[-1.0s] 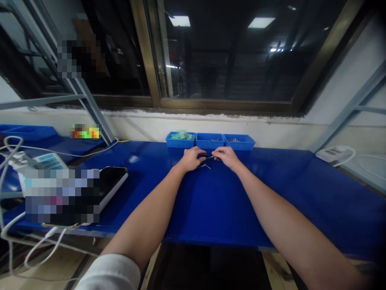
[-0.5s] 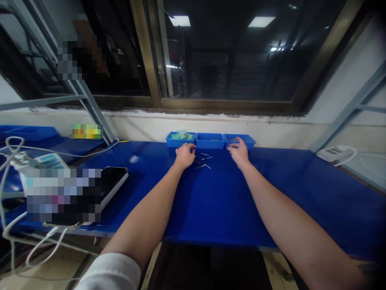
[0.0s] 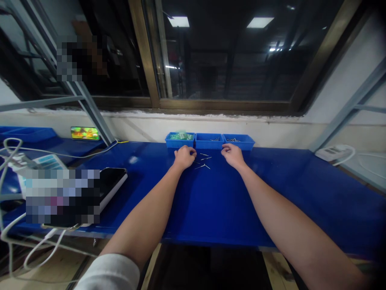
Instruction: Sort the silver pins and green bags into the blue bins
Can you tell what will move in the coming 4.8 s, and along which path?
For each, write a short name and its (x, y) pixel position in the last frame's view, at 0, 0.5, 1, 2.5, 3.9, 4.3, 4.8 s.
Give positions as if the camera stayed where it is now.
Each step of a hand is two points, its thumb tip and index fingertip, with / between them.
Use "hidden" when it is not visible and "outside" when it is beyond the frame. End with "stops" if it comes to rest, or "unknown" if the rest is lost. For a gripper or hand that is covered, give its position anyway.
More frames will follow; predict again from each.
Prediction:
silver pin: (200, 167) (200, 167) (200, 167) (200, 167) (205, 158) (208, 154) hidden
left hand: (195, 154)/(196, 153) (203, 159)/(203, 160) (202, 154)/(201, 156) (201, 158)/(202, 158) (205, 151)/(206, 152) (205, 152)/(205, 153) (193, 159)/(197, 157)
right hand: (224, 151)/(221, 146) (212, 159)/(209, 157) (208, 160)/(207, 158) (223, 150)/(224, 142) (207, 159)/(205, 155) (211, 154)/(211, 156) (228, 146)/(237, 134)

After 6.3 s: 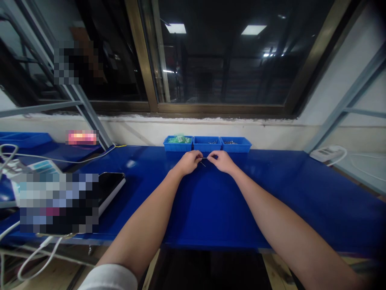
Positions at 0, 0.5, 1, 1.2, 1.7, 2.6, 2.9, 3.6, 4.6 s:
silver pin: hidden hidden hidden hidden hidden hidden (208, 157) (208, 158) (228, 145)
left hand: (201, 159)/(203, 158) (203, 160)/(205, 159) (192, 154)/(195, 150) (194, 156)/(192, 151) (206, 165)/(204, 155) (207, 164)/(208, 152) (206, 161)/(207, 159) (206, 159)/(208, 160) (196, 159)/(199, 155)
right hand: (209, 158)/(207, 159) (209, 159)/(208, 160) (227, 147)/(229, 140) (224, 151)/(226, 140) (205, 163)/(202, 157) (205, 159)/(203, 159) (205, 157)/(208, 157) (208, 157)/(208, 159) (228, 146)/(227, 146)

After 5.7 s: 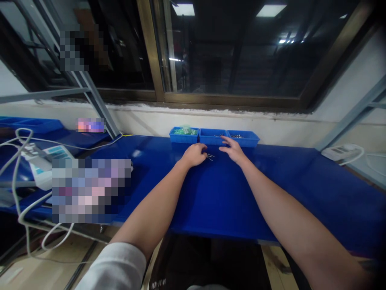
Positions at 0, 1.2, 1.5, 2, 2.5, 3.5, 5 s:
silver pin: hidden (211, 153) (209, 150) (215, 146) hidden hidden hidden
right hand: (219, 148)/(220, 137) (211, 153)/(210, 154) (210, 150)/(211, 150) (216, 145)/(215, 145) (220, 148)/(219, 143) (210, 154)/(209, 151) (219, 148)/(217, 145)

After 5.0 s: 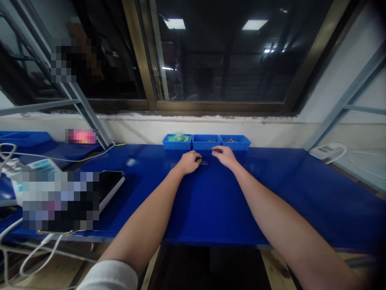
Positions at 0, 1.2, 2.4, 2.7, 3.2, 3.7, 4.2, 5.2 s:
silver pin: (204, 164) (204, 164) (204, 164) (204, 164) (204, 162) (207, 156) (213, 133) hidden
left hand: (200, 160)/(202, 159) (201, 158)/(202, 159) (199, 158)/(201, 156) (201, 162)/(203, 159) (200, 162)/(202, 163) (204, 157)/(204, 157) (197, 152)/(198, 151) (193, 157)/(190, 162)
right hand: (212, 153)/(211, 150) (206, 158)/(204, 157) (211, 154)/(211, 144) (211, 156)/(209, 150) (207, 162)/(205, 161) (208, 154)/(209, 158) (216, 148)/(214, 139) (216, 158)/(217, 160)

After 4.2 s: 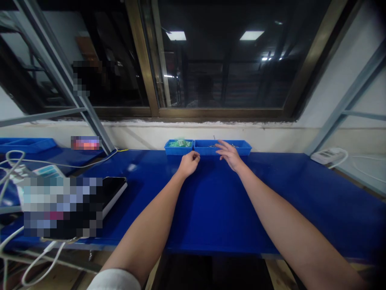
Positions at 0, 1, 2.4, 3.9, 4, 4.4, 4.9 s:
blue plastic bin: (179, 148) (179, 148) (179, 148) (187, 164) (191, 164) (205, 169) (209, 166)
bunch of green bags: (180, 143) (180, 143) (180, 143) (186, 159) (188, 160) (206, 163) (210, 162)
left hand: (199, 157)/(200, 156) (195, 162)/(192, 167) (193, 173)/(191, 171) (206, 169)/(206, 164) (209, 170)/(209, 164) (200, 154)/(187, 153) (206, 159)/(195, 154)
right hand: (218, 153)/(216, 144) (218, 163)/(218, 165) (226, 172)/(224, 170) (227, 167)/(223, 167) (227, 166)/(224, 167) (221, 160)/(228, 158) (215, 162)/(218, 157)

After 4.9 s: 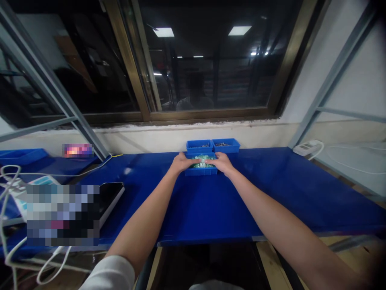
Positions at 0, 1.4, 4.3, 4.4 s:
blue plastic bin: (201, 166) (202, 156) (208, 169) (207, 162)
bunch of green bags: (201, 162) (202, 158) (207, 183) (207, 183)
left hand: (198, 160)/(188, 155) (203, 165)/(187, 148) (191, 178)/(199, 158) (191, 172)/(196, 153)
right hand: (206, 162)/(209, 157) (208, 164)/(218, 145) (225, 147)/(215, 155) (228, 146)/(215, 152)

